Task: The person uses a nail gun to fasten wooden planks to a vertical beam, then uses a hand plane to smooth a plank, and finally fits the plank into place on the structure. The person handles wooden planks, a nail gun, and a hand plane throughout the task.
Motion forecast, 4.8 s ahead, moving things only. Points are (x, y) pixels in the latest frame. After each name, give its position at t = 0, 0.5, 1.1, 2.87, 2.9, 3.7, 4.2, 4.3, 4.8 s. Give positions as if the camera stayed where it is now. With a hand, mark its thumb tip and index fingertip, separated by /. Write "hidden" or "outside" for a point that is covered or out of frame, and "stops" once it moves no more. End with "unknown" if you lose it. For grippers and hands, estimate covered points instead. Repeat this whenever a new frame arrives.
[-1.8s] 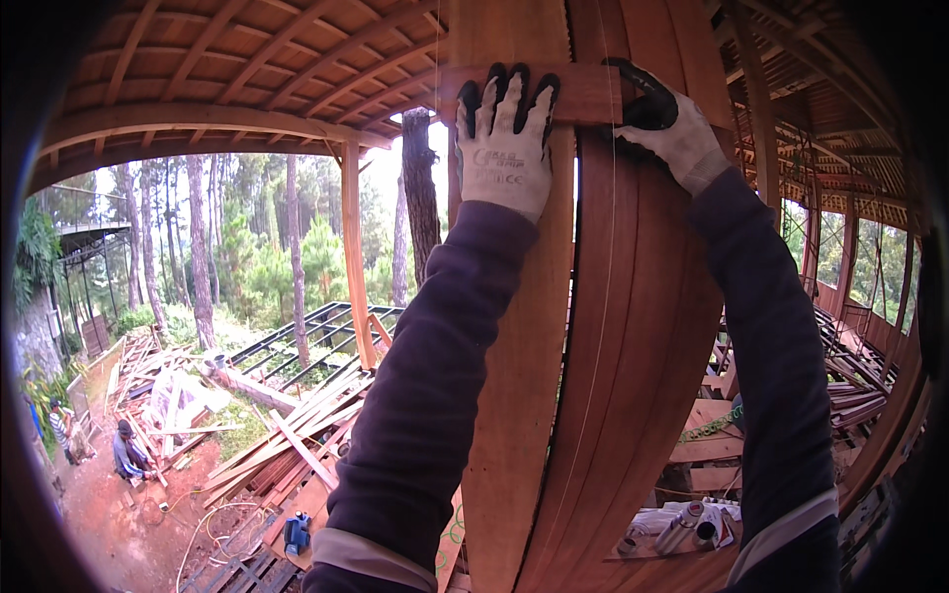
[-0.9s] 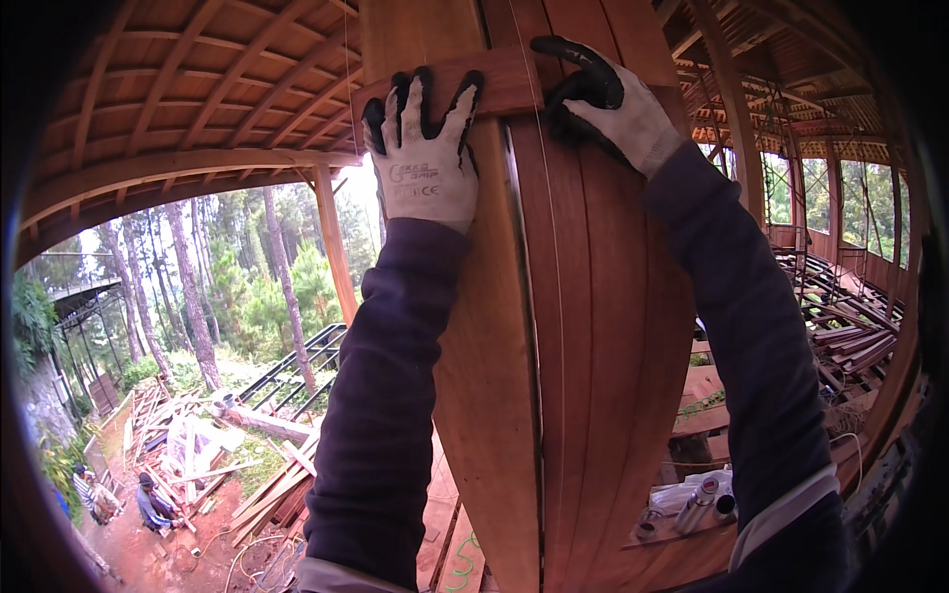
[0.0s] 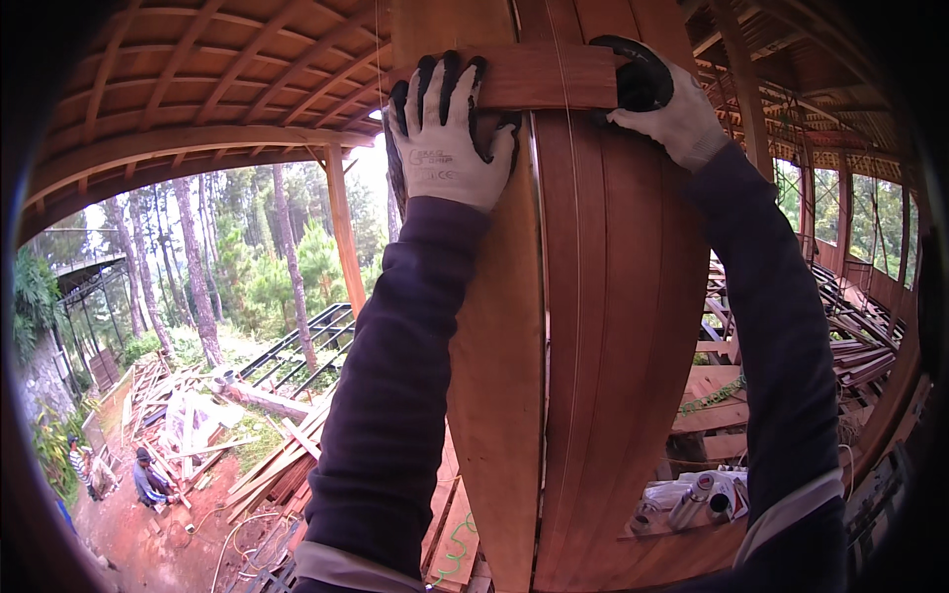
short reddish wooden plank: (519, 77) (683, 133) (714, 396) (698, 140) (687, 140) (501, 69) (499, 61) (498, 65) (476, 71)
left hand: (502, 126)/(478, 60) (490, 161)/(449, 99) (722, 410)/(723, 362) (578, 228)/(592, 233) (574, 229)/(592, 235) (523, 107)/(525, 55) (515, 106)/(518, 59) (510, 108)/(515, 61) (501, 109)/(497, 58)
right hand: (611, 116)/(616, 51) (748, 222)/(768, 167) (727, 480)/(718, 448) (779, 176)/(765, 171) (769, 173)/(756, 169) (586, 54)/(583, 60) (607, 85)/(607, 66) (603, 96)/(604, 70) (589, 104)/(583, 73)

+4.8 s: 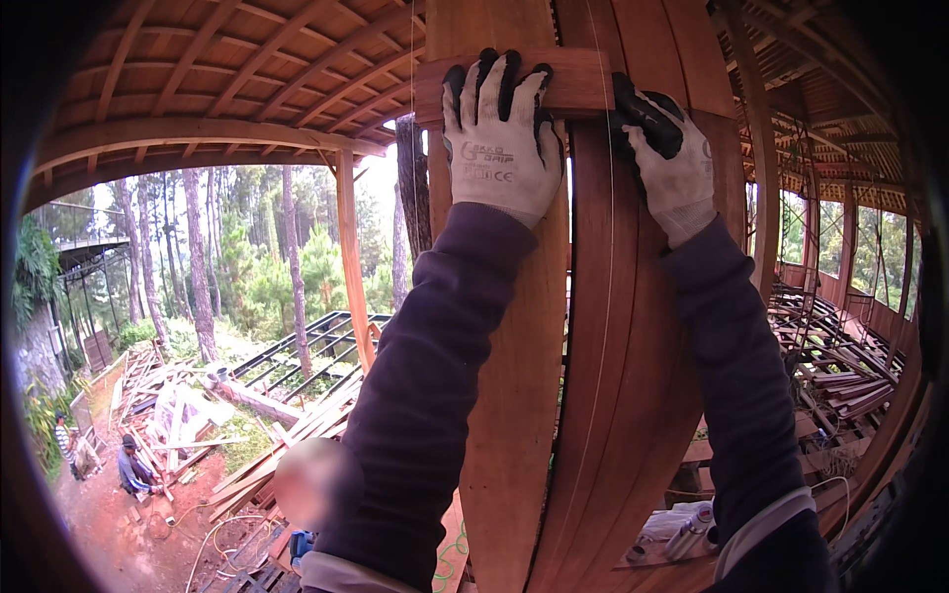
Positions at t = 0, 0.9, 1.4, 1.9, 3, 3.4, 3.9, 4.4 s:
left hand: (540, 125)/(541, 70) (539, 129)/(561, 77) (548, 136)/(580, 83) (551, 136)/(581, 81) (534, 138)/(567, 78) (541, 129)/(568, 78) (540, 128)/(565, 78) (538, 132)/(561, 82)
right hand: (628, 128)/(625, 96) (617, 128)/(624, 97) (636, 128)/(640, 89) (620, 131)/(634, 95) (651, 202)/(644, 167) (630, 139)/(630, 110) (621, 132)/(621, 106) (640, 127)/(642, 98)

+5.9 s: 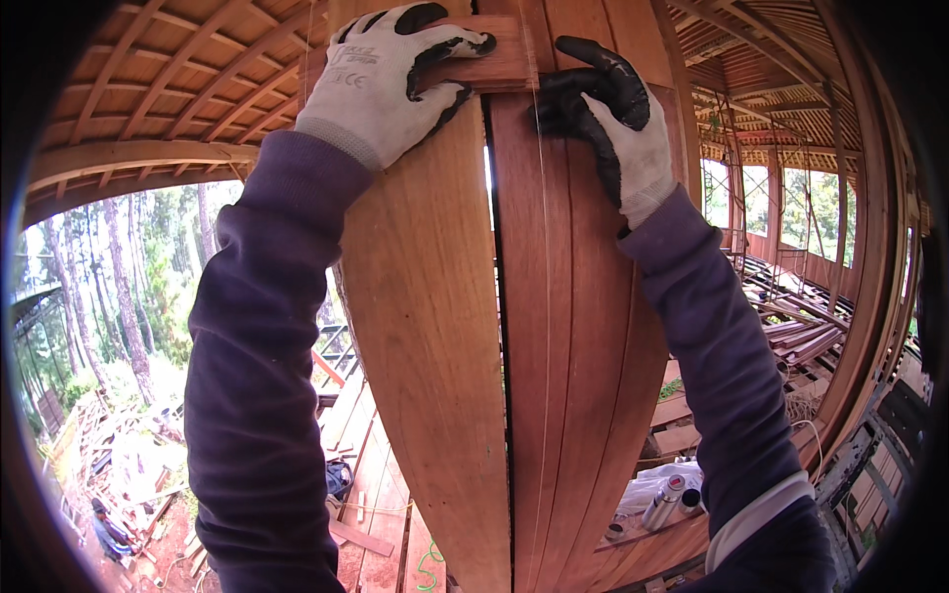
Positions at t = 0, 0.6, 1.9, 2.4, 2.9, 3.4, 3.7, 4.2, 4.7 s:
short reddish wooden plank: (437, 56) (444, 54) (443, 54) (426, 52) (397, 62) (375, 58) (393, 53) (417, 58) (410, 55)
left hand: (450, 81)/(473, 40) (447, 81)/(476, 37) (430, 68)/(457, 40) (412, 62)/(428, 48) (380, 28)/(359, 34) (332, 31)/(338, 20) (365, 24)/(373, 15) (388, 35)/(410, 28) (381, 37)/(409, 26)
right hand: (579, 98)/(572, 53) (578, 102)/(572, 55) (556, 127)/(553, 72) (562, 124)/(554, 92) (586, 195)/(590, 138) (579, 259)/(597, 176) (575, 258)/(603, 177) (566, 259)/(597, 173) (560, 264)/(592, 178)

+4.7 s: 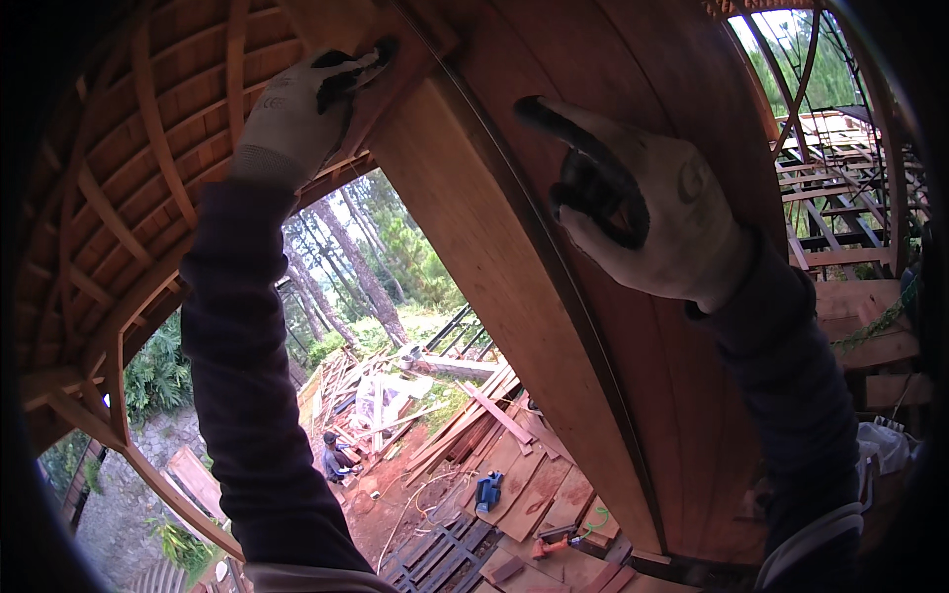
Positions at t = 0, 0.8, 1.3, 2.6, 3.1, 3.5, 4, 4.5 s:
short reddish wooden plank: (378, 77) (378, 75) (372, 75) (425, 56) (440, 118) (625, 441) (670, 547) (707, 585)
short brown wooden plank: hidden hidden hidden hidden (385, 144) (596, 428) (634, 529) (625, 520)
left hand: (341, 91)/(359, 59) (333, 97)/(348, 72) (358, 102)/(380, 64) (448, 154)/(387, 143) (490, 216)/(431, 179) (600, 490)/(602, 441) (624, 551)/(641, 534) (622, 520)/(646, 511)
right hand: (579, 201)/(539, 103) (574, 202)/(536, 107) (580, 219)/(542, 125) (490, 11)/outside (575, 218)/(475, 53) (628, 537)/(682, 478) (676, 581)/(711, 536) outside/(752, 578)

